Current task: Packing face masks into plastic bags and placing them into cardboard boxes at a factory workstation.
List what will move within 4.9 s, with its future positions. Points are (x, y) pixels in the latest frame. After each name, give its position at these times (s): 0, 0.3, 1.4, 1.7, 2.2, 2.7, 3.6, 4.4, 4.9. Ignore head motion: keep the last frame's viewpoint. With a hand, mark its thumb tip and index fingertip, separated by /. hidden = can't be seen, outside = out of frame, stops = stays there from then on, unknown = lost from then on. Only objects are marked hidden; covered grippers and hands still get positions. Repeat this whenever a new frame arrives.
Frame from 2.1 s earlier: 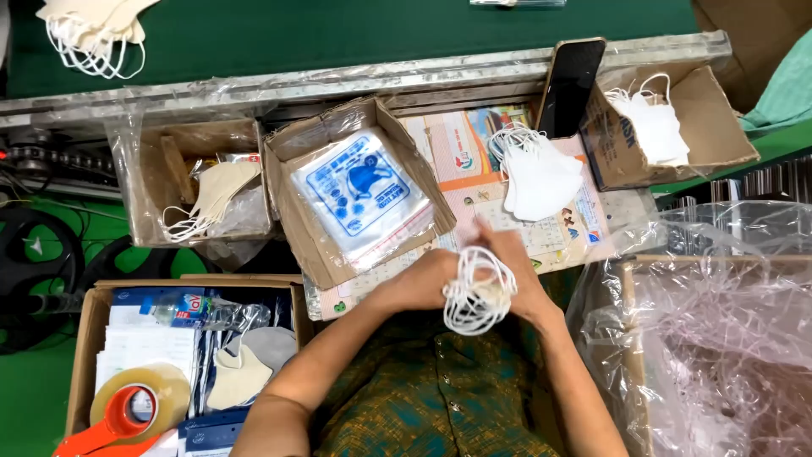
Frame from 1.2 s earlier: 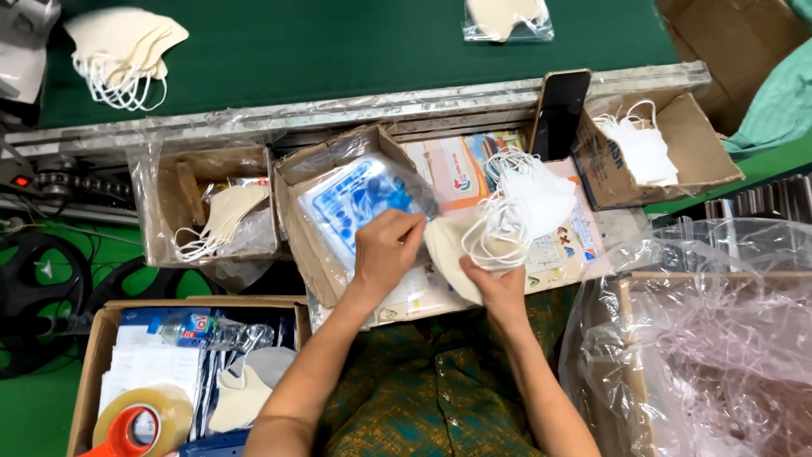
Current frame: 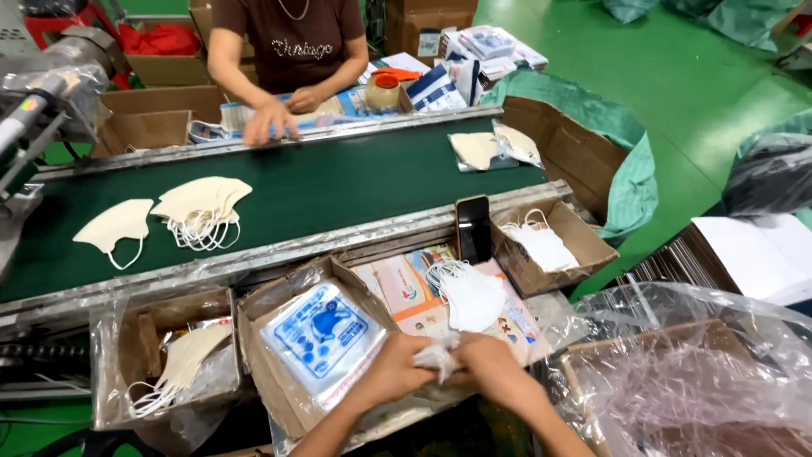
stack of cream face masks: (438, 359) (433, 356) (482, 370) (479, 384) (459, 350) (488, 323) (452, 339) (472, 118) (472, 118)
clear plastic bag: (435, 359) (432, 353) (465, 364) (465, 378) (456, 357) (479, 338) (454, 345) (475, 120) (475, 120)
left hand: (438, 373)/(445, 358) (431, 371)/(434, 341) (448, 356)/(450, 311) (456, 374)/(460, 324) (446, 361)/(438, 310) (463, 362)/(459, 314) (441, 349)/(423, 342) (332, 307)/(326, 285) (345, 290)/(337, 266)
right hand: (449, 378)/(448, 364) (452, 369)/(450, 351) (481, 329)/(479, 311) (470, 332)/(467, 316) (696, 340)/(694, 348) (564, 384)/(567, 346) (502, 367)/(531, 366) (492, 302)/(482, 292) (715, 436)/(704, 421)

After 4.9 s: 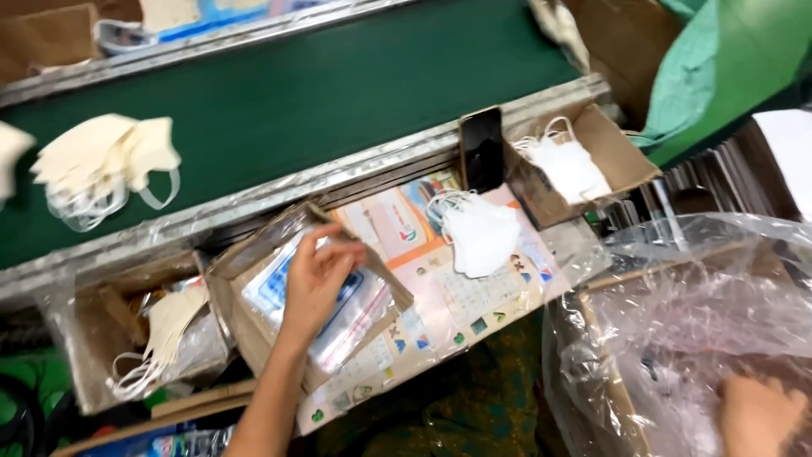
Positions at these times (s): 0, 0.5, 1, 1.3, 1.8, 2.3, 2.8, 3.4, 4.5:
stack of cream face masks: (104, 160) (104, 160) (271, 128) (500, 289) (599, 275) (479, 344) (480, 352) (471, 339) (448, 370)
clear plastic bag: (320, 294) (320, 294) (320, 294) (320, 294) (320, 294) (320, 294) (320, 294) (320, 294) (457, 336)
left hand: (348, 259)/(338, 229) (288, 125)/(212, 59) (262, 146)/(259, 125) (480, 299)/(469, 252) (435, 318)/(426, 270) (457, 355)/(447, 311) (487, 363)/(455, 292) (408, 317)/(401, 300) (444, 342)/(442, 311)

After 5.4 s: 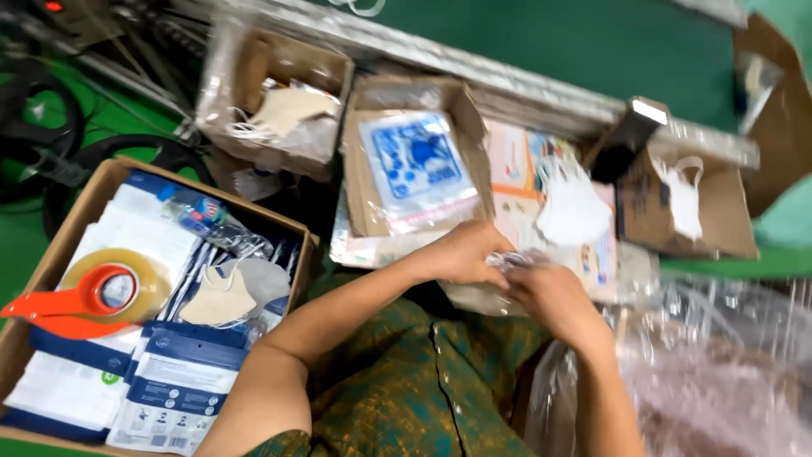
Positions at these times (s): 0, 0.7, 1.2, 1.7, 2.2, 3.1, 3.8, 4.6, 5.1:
stack of cream face masks: (495, 282) (523, 312) (525, 319) (561, 306) (549, 339) (566, 212) (667, 19) stops
clear plastic bag: (492, 282) (525, 301) (531, 307) (563, 296) (550, 328) (574, 196) (667, 22) stops
left hand: (500, 289)/(509, 265) (522, 286)/(546, 238) (526, 303)/(557, 251) (549, 291)/(571, 249) (534, 298)/(559, 279) (461, 159)/(460, 131) (371, 130)/(373, 113) (466, 58)/(465, 4) outside
right hand: (515, 289)/(519, 285) (575, 272)/(583, 259) (649, 308)/(659, 307) outside (604, 345)/(600, 320) (625, 223)/(640, 239) (545, 241)/(541, 235) (552, 260)/(541, 256) (546, 252)/(534, 247)

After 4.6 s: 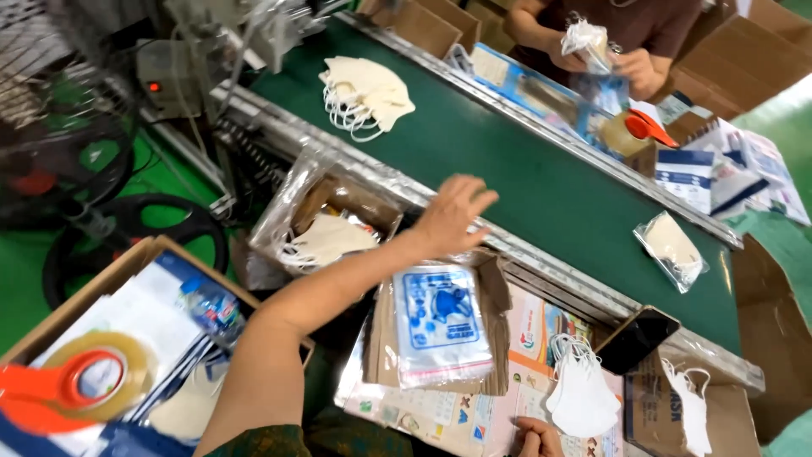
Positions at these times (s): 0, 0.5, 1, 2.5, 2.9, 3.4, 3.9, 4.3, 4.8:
stack of cream face masks: (367, 95) (432, 115) (519, 308) outside outside outside outside outside outside
clear plastic bag: (440, 320) (440, 320) (440, 320) (440, 320) (440, 320) (440, 320) (435, 317) (454, 326) (551, 445)
left hand: (486, 232)/(493, 194) (441, 143)/(435, 108) (479, 306)/(506, 286) outside/(529, 416) outside/(521, 456) (501, 426)/(511, 415) (454, 359)/(455, 351) (481, 340)/(481, 336) (518, 413)/(530, 390)
right hand: (535, 428)/(524, 421) (531, 422)/(520, 413) (547, 432)/(548, 419) outside outside/(549, 442) outside/(512, 436) outside outside outside/(548, 446)

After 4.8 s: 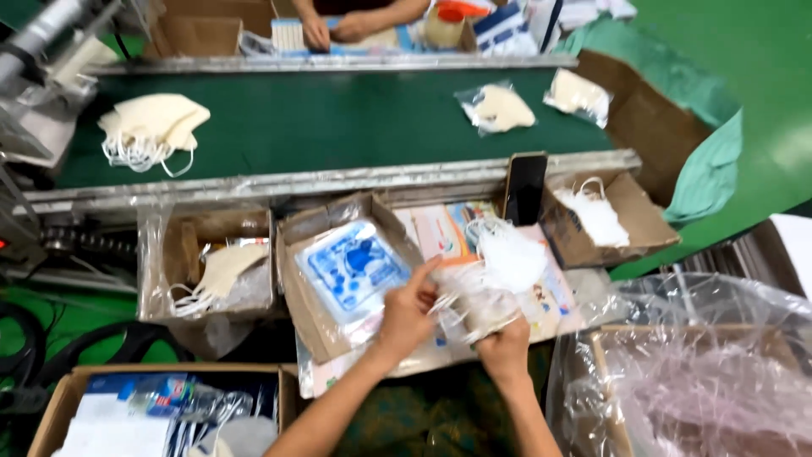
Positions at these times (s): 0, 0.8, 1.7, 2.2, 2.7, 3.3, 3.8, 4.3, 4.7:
stack of cream face masks: (478, 305) (445, 312) (445, 347) (473, 362) (481, 388) (478, 360) (485, 387) (480, 388) (486, 170)
clear plastic bag: (473, 300) (461, 319) (468, 344) (492, 342) (495, 369) (490, 343) (491, 367) (481, 379) (487, 164)
left hand: (438, 294)/(436, 272) (462, 355)/(484, 294) (474, 349)/(487, 324) (488, 331)/(495, 294) (500, 358)/(514, 320) (484, 332)/(488, 290) (473, 348)/(490, 315) (435, 308)/(433, 321) (344, 209)/(336, 187)
right hand: (472, 317)/(474, 302) (472, 347)/(483, 330) (505, 351)/(506, 339) (555, 321)/(561, 306) (535, 318)/(543, 312) (717, 434)/(734, 410) (544, 361)/(526, 342) (565, 337)/(559, 350) (507, 196)/(520, 169)

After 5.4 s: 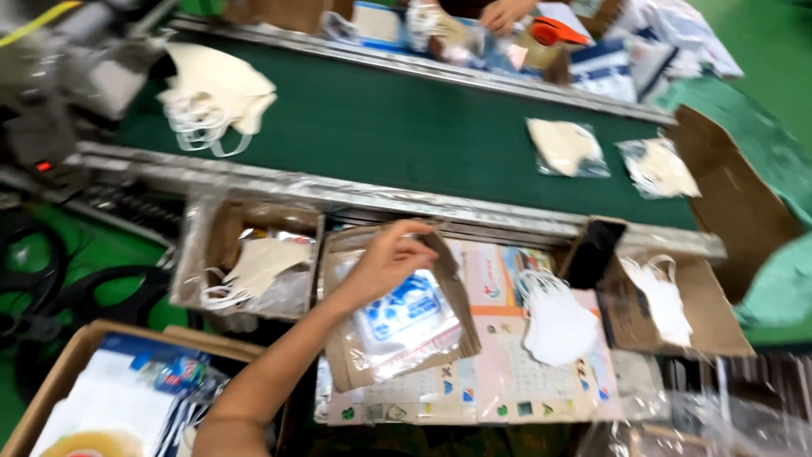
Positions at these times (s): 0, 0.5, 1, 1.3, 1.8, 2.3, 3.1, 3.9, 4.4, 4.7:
stack of cream face masks: (216, 100) (216, 100) (407, 129) (556, 367) (660, 411) (586, 414) (532, 407) (570, 410) (542, 410) (531, 390)
clear plastic bag: (403, 317) (403, 317) (403, 317) (403, 317) (403, 317) (403, 317) (403, 317) (404, 296) (409, 300) (433, 308)
left hand: (423, 257)/(428, 229) (375, 142)/(355, 76) (400, 142)/(397, 130) (523, 360)/(534, 322) (515, 413)/(516, 350) (518, 425)/(530, 395) (520, 432)/(518, 353) (437, 330)/(438, 315) (444, 318)/(444, 313) (475, 343)/(478, 335)

